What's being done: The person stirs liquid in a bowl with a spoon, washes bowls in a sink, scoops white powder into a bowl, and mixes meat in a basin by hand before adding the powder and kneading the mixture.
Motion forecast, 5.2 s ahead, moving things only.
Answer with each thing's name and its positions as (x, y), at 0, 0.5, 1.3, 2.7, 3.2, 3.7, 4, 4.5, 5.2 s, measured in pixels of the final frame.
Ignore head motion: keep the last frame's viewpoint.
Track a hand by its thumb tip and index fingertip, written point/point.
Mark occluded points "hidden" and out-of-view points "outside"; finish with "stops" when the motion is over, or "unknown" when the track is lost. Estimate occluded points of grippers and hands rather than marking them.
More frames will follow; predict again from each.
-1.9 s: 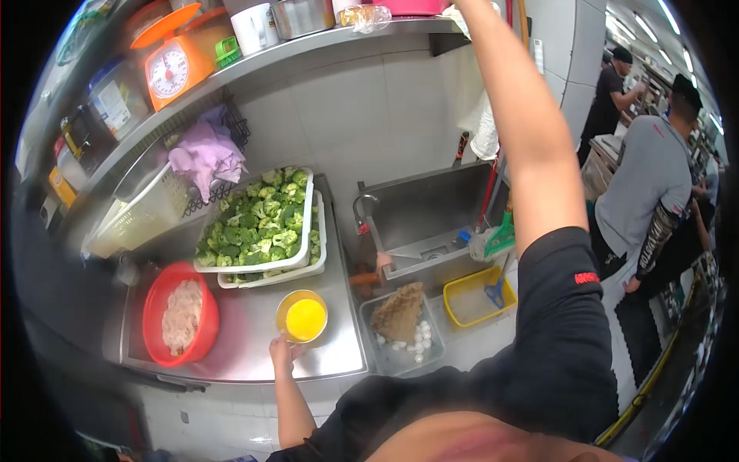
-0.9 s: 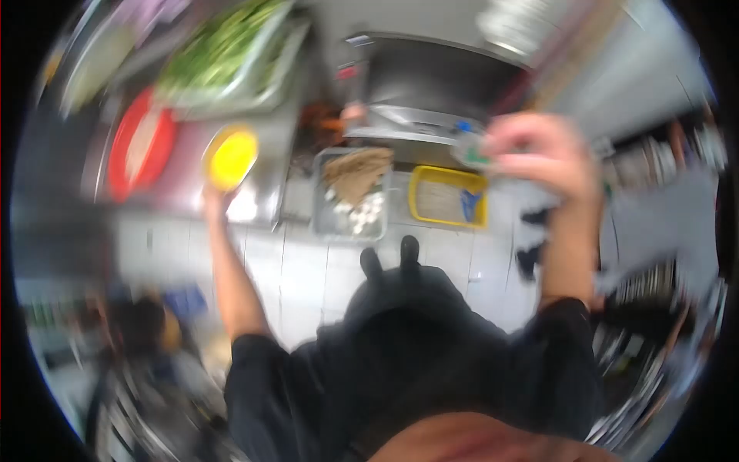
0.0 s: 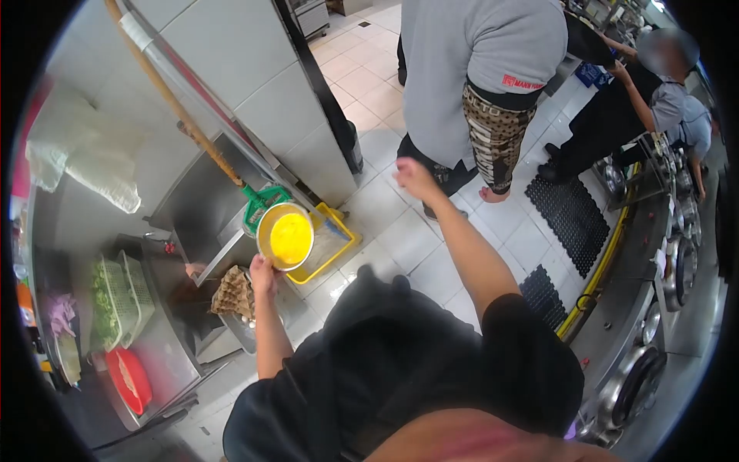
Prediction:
steel bowl with egg: (285, 237) (350, 157) (387, 68) (336, 6) outside outside outside outside outside
left hand: (270, 256)/(269, 256) (329, 166)/(326, 166) (370, 77)/(367, 78) (329, 10)/(328, 11) outside outside outside outside outside
right hand: (394, 177)/(396, 167) (359, 51)/(364, 46) (422, 24)/(432, 26) (435, 67)/(438, 68) (378, 28)/(379, 30) (376, 11)/(375, 13) outside outside outside

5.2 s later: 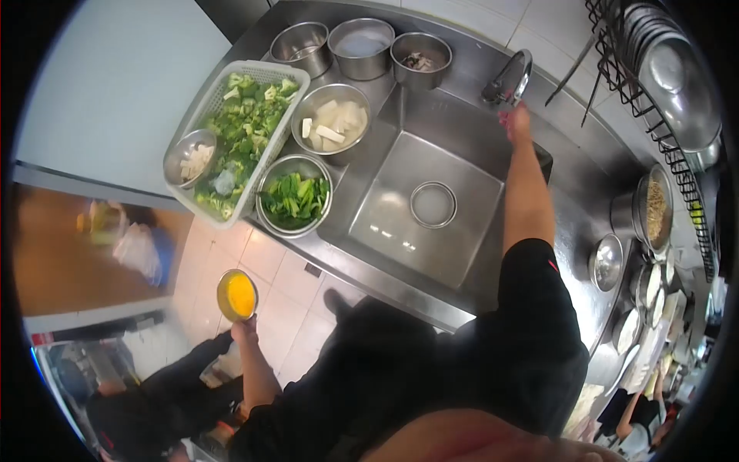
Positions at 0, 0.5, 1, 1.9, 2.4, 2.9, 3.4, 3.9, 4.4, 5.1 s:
steel bowl with egg: (237, 296) (281, 364) (297, 399) (298, 414) (308, 437) outside outside outside outside outside
left hand: (241, 317)/(241, 310) (287, 383)/(285, 378) (311, 413)/(309, 414) (309, 425)/(308, 422) (324, 444)/(326, 446) outside outside outside outside outside
right hand: (515, 99)/(507, 95) (471, 153)/(467, 148) (516, 127)/(508, 133) (524, 101)/(508, 96) (345, 207)/(348, 201) (244, 418)/(250, 413) outside outside outside outside

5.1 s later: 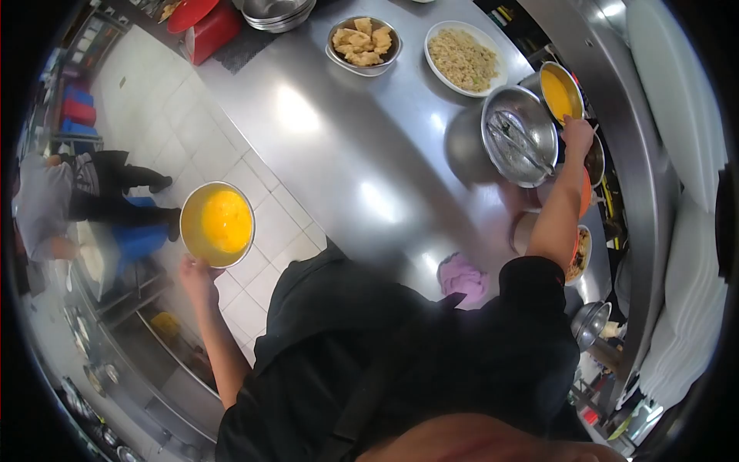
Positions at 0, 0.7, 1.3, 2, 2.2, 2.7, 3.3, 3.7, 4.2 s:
steel bowl with egg: (217, 225) (252, 183) (384, 118) (497, 133) (510, 136) (514, 147) (432, 188) (428, 183) (437, 183)
metal spoon: hidden (572, 114) hidden hidden hidden (526, 174) (445, 211) (443, 205) (441, 212)
left hand: (203, 252)/(203, 256) (222, 210)/(223, 206) (340, 108)/(344, 105) (472, 113)/(469, 113) (487, 118)/(485, 115) (487, 126)/(485, 124) (402, 171)/(398, 170) (397, 168)/(392, 167) (407, 169)/(401, 168)
right hand: (564, 113)/(572, 119) (559, 129)/(559, 131) (566, 130)/(563, 130) (611, 134)/(605, 133) (616, 137)/(612, 137) (540, 224)/(541, 222) (460, 240)/(458, 233) (457, 236)/(454, 232) (462, 236)/(461, 231)

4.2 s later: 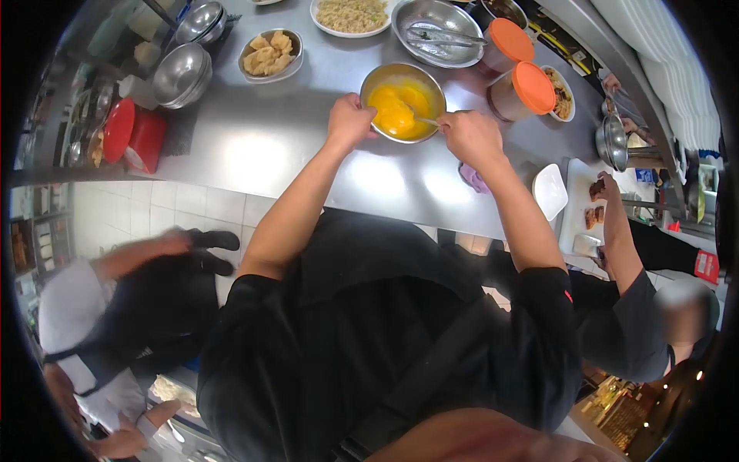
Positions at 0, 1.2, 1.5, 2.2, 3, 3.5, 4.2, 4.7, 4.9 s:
steel bowl with egg: (403, 103) (401, 95) (398, 95) (406, 93) (412, 88) (430, 20) hidden hidden hidden
metal spoon: (423, 119) (428, 99) (420, 115) (432, 100) (443, 97) (464, 33) hidden hidden hidden
left hand: (374, 110)/(368, 113) (370, 103)/(365, 106) (369, 103)/(363, 108) (376, 101)/(370, 105) (380, 93)/(375, 95) (398, 18)/(396, 19) outside outside outside
right hand: (452, 124)/(449, 123) (453, 121)/(446, 117) (449, 122)/(442, 120) (457, 121)/(452, 119) (466, 115)/(460, 113) (490, 42)/(487, 41) outside outside outside

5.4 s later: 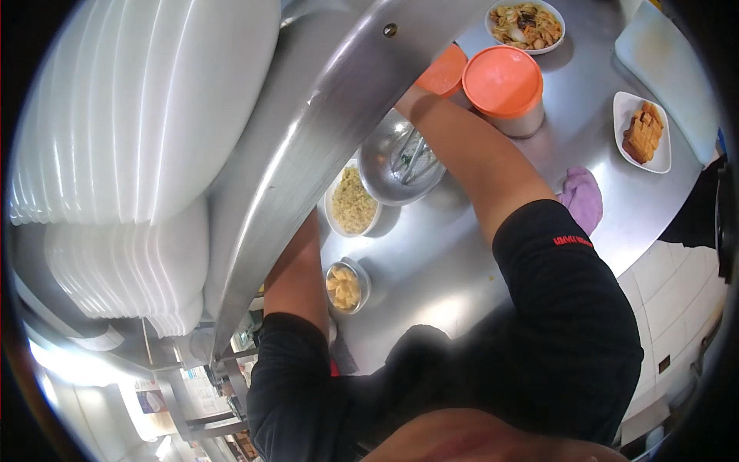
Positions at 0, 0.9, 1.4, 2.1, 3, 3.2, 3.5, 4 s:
steel bowl with egg: hidden hidden hidden hidden (387, 299) (413, 361) (440, 451) outside
left hand: (305, 104)/(307, 102) (299, 105)/(297, 104) (298, 125)/(298, 123) (284, 142)/(293, 133) (393, 316)/(397, 306) (416, 374)/(419, 365) (456, 452)/(457, 444) outside
right hand: (356, 70)/(349, 67) (367, 74)/(367, 73) (353, 85)/(353, 84) (345, 89)/(345, 84) (530, 226)/(542, 206) (427, 296)/(430, 285) (423, 421)/(426, 412) outside

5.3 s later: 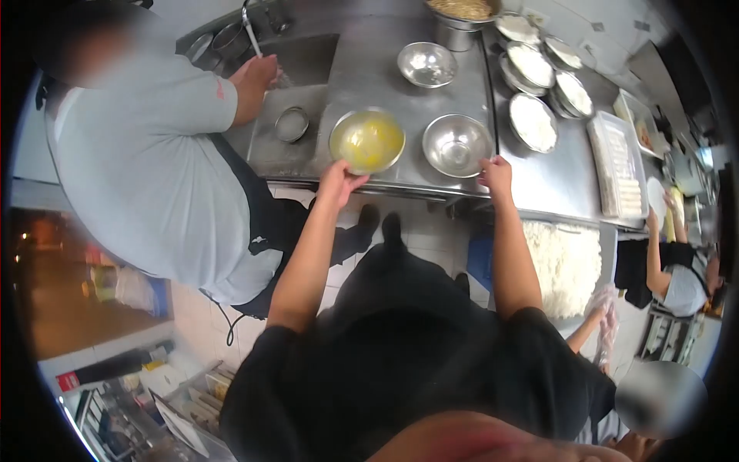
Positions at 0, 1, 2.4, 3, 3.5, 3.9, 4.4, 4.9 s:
steel bowl with egg: (367, 141) (280, 108) (288, 123) stops
empty steel bowl: (457, 146) (423, 116) (391, 107) (433, 151) (419, 134) (456, 135) (459, 104) (468, 71)
left hand: (350, 162)/(356, 157) (285, 112)/(286, 113) (341, 95)/(334, 96) (401, 132)/(395, 130) (377, 133)/(368, 134) (368, 137)/(350, 132) (415, 108)/(408, 114) (379, 88)/(374, 97)
right hand: (481, 160)/(487, 167) (451, 111)/(461, 113) (548, 69)/(545, 68) (455, 159)/(464, 151) (439, 136)/(458, 128) (514, 56)/(513, 54) (475, 125)/(479, 119) (494, 29)/(491, 30)

